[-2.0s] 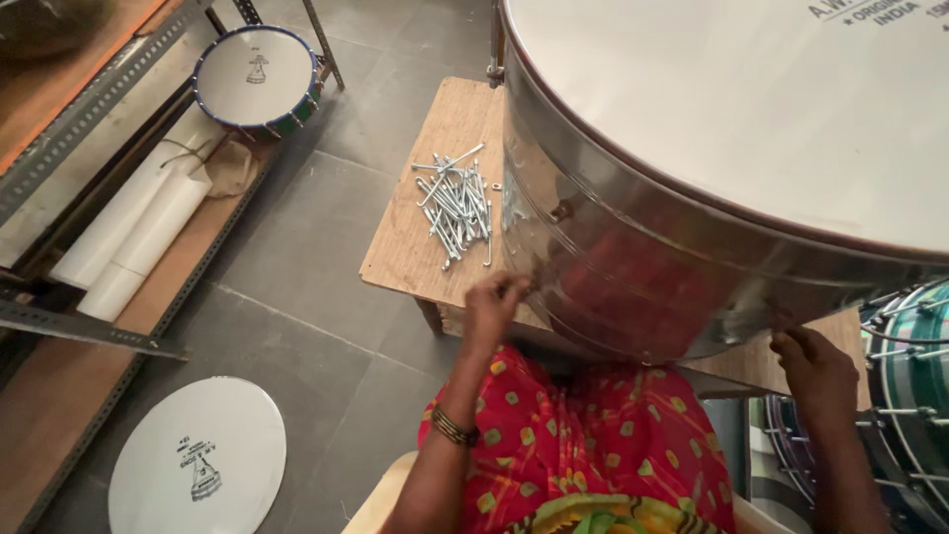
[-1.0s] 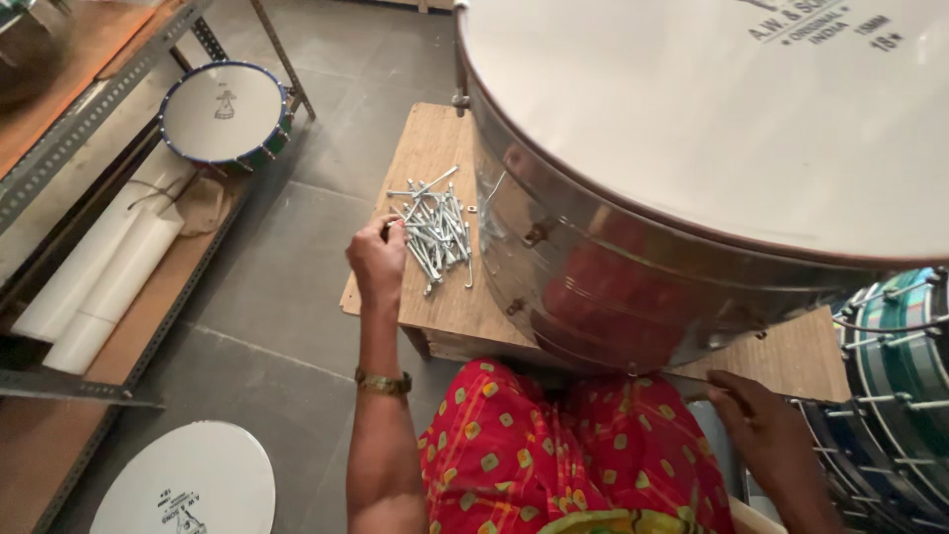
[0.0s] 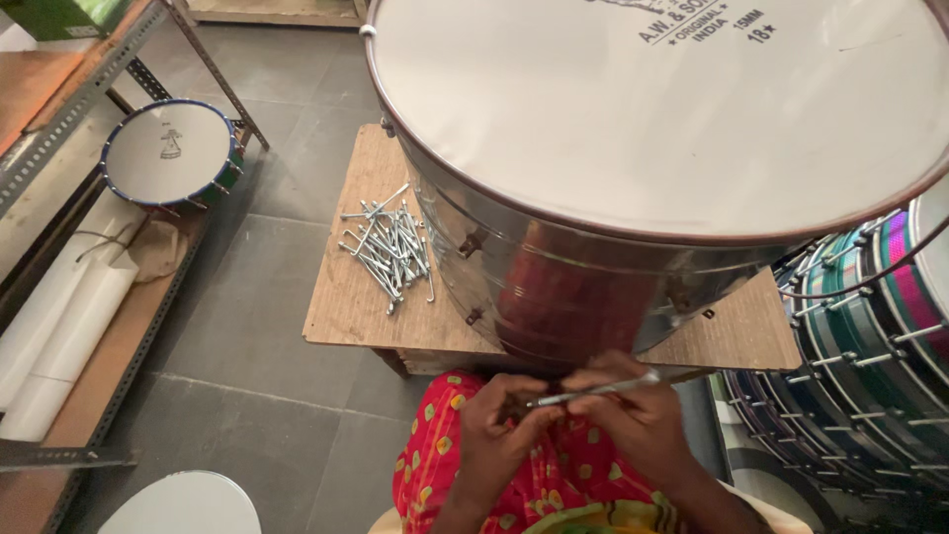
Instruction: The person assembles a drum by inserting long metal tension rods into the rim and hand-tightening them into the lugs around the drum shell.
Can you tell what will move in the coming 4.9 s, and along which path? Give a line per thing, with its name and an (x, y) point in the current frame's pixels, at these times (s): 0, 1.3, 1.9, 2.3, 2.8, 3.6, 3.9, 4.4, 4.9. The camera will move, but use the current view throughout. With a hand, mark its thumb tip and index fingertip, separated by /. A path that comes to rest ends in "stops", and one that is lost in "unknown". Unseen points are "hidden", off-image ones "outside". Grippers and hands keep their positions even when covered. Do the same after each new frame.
hooked metal tension rod: (593, 392) (679, 53) (636, 3) (630, 2) outside (634, 10) (659, 3) (607, 11) (627, 1)
left hand: (552, 408)/(542, 392) (694, 39)/outside (663, 12)/outside (652, 11)/outside outside/(615, 12) (695, 3)/outside outside outside outside
right hand: (577, 402)/(570, 386) outside (679, 87)/(672, 43) (709, 60)/(664, 34) (706, 60)/(676, 30) (657, 100)/(649, 100) (653, 98)/(645, 99) (656, 98)/(642, 105) (666, 79)/(649, 91)

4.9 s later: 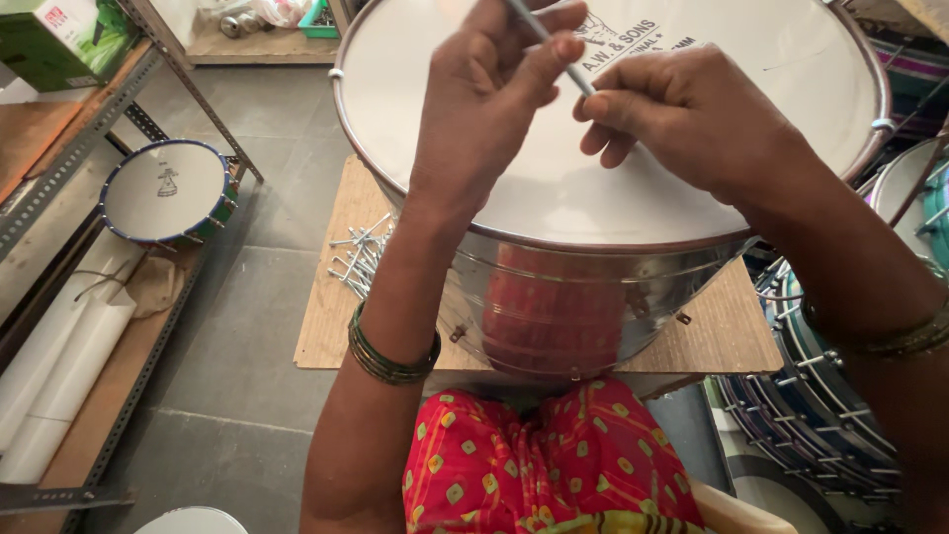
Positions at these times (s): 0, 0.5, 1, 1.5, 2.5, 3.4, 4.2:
hooked metal tension rod: (546, 40) (552, 48) (544, 44) (551, 43) (525, 35) (591, 77) (846, 250)
left hand: (577, 22)/(565, 15) (562, 25)/(548, 31) (570, 16)/(559, 8) (575, 26)/(560, 22) (551, 20)/(548, 24) (612, 96)/(610, 42) (622, 267)/(621, 223)
right hand: (592, 105)/(582, 116) (587, 112)/(581, 124) (584, 114)/(575, 124) (583, 116)/(578, 127) (592, 111)/(585, 118) (660, 34)/(652, 51) (839, 269)/(827, 257)

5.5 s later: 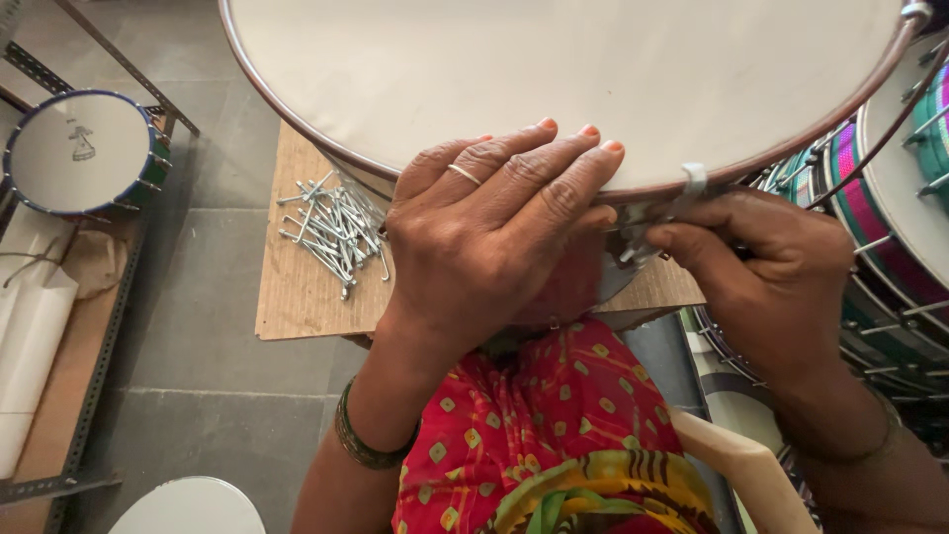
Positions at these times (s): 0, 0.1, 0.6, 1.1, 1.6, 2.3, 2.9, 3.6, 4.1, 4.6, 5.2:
left hand: (613, 201)/(615, 148) (612, 199)/(618, 145) (702, 206)/(666, 148) (707, 195)/(687, 163) (702, 199)/(681, 173) (691, 195)/(665, 149) (700, 193)/(674, 160) (706, 194)/(669, 170) (706, 199)/(668, 176) (706, 198)/(665, 173) (698, 188)/(665, 166)
right hand: (661, 225)/(664, 216) (661, 227)/(662, 216) (664, 220)/(661, 218) (669, 232)/(682, 235) (716, 180)/(724, 148) (725, 204)/(739, 174) (577, 381)/(566, 354) (622, 302)/(601, 288) (625, 278)/(597, 264) (612, 280)/(588, 269) (610, 288)/(596, 287)

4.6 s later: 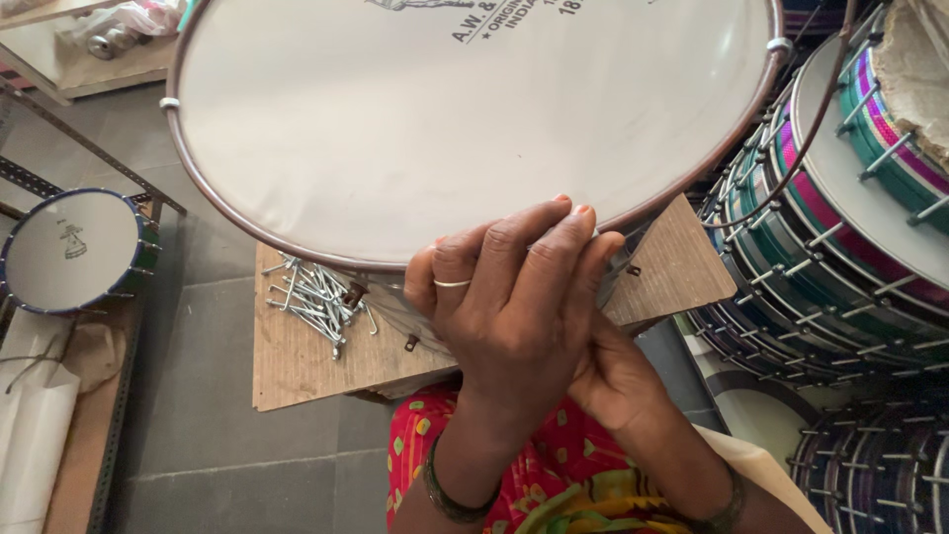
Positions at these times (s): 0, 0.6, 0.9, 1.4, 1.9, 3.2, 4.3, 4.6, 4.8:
right hand: (582, 303)/(559, 296) (583, 310)/(569, 311) (585, 309)/(562, 301) (592, 306)/(564, 298) (593, 300)/(562, 295) (584, 299)/(583, 327) (617, 284)/(637, 290) (607, 281)/(633, 278) (634, 290)/(665, 296)

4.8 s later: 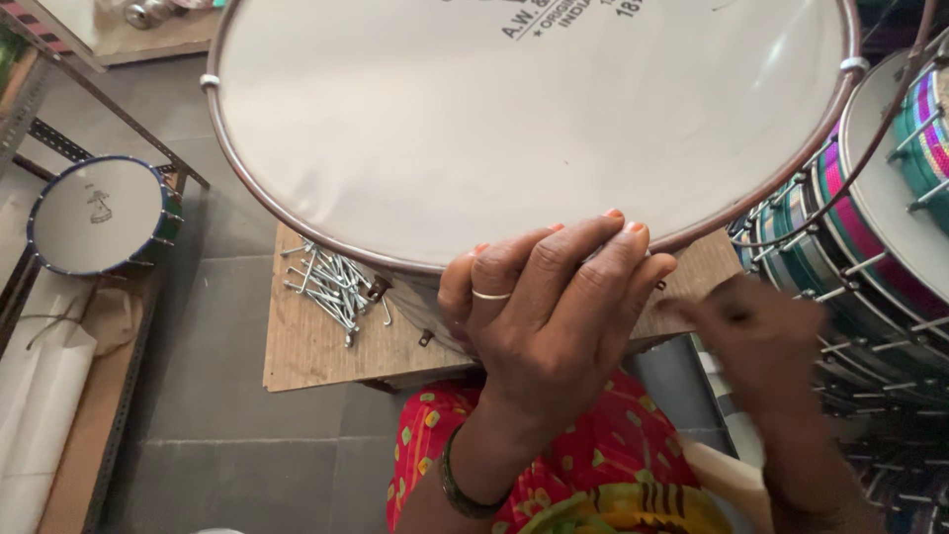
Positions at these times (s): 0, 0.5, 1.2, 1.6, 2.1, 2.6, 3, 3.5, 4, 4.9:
right hand: (663, 306)/(696, 314) (642, 306)/(667, 310) (617, 308)/(636, 309) (614, 315)/(638, 312) (620, 331)/(614, 349) (624, 306)/(640, 348) stops

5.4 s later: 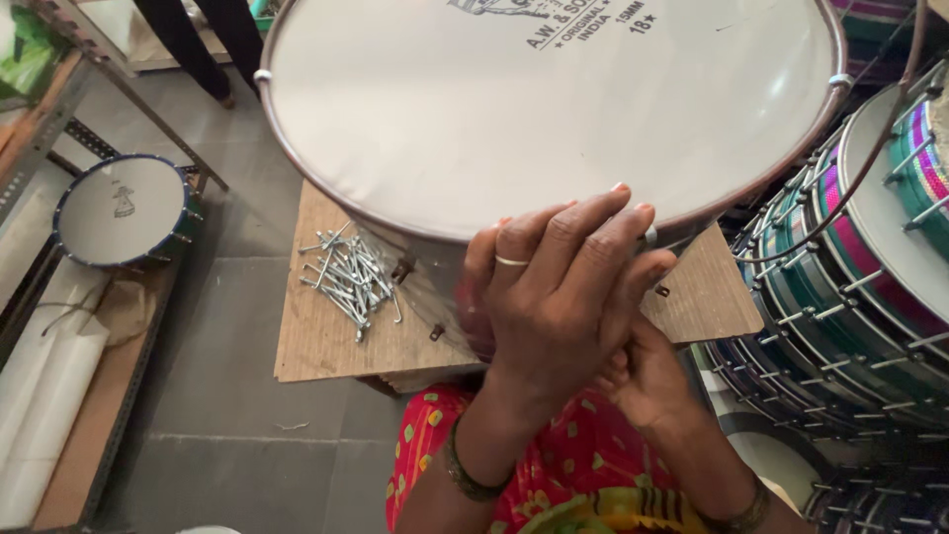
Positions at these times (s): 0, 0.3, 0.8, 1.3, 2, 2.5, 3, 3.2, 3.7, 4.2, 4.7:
hooked metal tension rod: (649, 237) (634, 266) (634, 266) (634, 266) (634, 266) (634, 266) (634, 266) (634, 266) hidden hidden hidden
hooked metal tension rod: hidden hidden hidden (320, 298) (290, 306) (423, 381) (421, 369) (420, 404) (309, 216) (351, 111) (340, 110)
left hand: (672, 256)/(641, 214) (385, 318)/(368, 271) (333, 324)/(330, 323) (347, 309)/(340, 308) (326, 328)/(322, 312) (483, 409)/(468, 392) (459, 375)/(452, 352) (451, 432)/(457, 391) (363, 248)/(366, 195) (323, 82)/(300, 85) (266, 102)/(285, 87)
right hand: (627, 300)/(619, 338) (658, 312)/(630, 331) (614, 350)/(601, 369) (593, 365)/(578, 384) (525, 410)/(515, 422) (505, 412)/(483, 385) (520, 407)/(502, 401) (529, 400)/(511, 389) (505, 247)/(510, 220) (464, 188)/(465, 176) (468, 194)/(463, 198)

